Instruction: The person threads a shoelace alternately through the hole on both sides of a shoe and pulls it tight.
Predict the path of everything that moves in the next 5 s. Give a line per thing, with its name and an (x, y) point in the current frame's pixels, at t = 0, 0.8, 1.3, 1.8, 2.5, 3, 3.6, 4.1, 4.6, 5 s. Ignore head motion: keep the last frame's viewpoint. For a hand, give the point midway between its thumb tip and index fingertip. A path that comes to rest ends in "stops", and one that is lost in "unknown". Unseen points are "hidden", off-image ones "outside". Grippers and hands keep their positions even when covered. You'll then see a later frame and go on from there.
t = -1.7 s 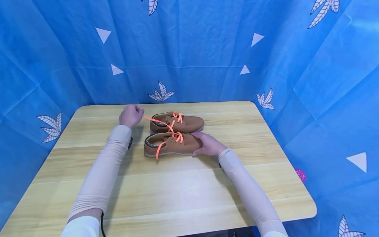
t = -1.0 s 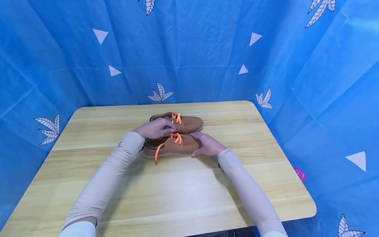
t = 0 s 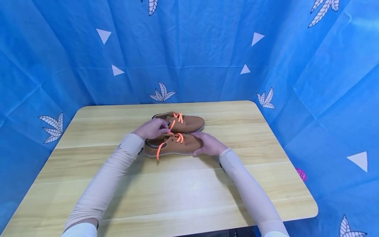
orange shoelace: (177, 137) (176, 137) (176, 136) (170, 133) (172, 136) (173, 136) (175, 138) (176, 141) stops
left hand: (165, 133) (161, 142) (161, 131) (164, 128) (166, 144) (168, 144) (168, 144) (168, 144) (166, 145) (168, 149)
right hand: (189, 145) (189, 145) (188, 145) (169, 130) (156, 123) (162, 118) (170, 134) (169, 139) stops

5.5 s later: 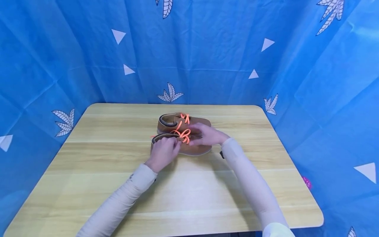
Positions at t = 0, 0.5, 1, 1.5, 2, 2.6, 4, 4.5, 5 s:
brown shoe: (182, 147) (181, 146) (180, 146) (181, 147) (181, 146) (181, 147) (184, 142) stops
left hand: (175, 146) (173, 158) (161, 182) (171, 159) (171, 162) (166, 169) (157, 143) (157, 137) (159, 136)
right hand: (185, 137) (192, 145) (194, 144) (193, 144) (195, 144) (195, 144) (206, 144) (205, 141) (206, 139)

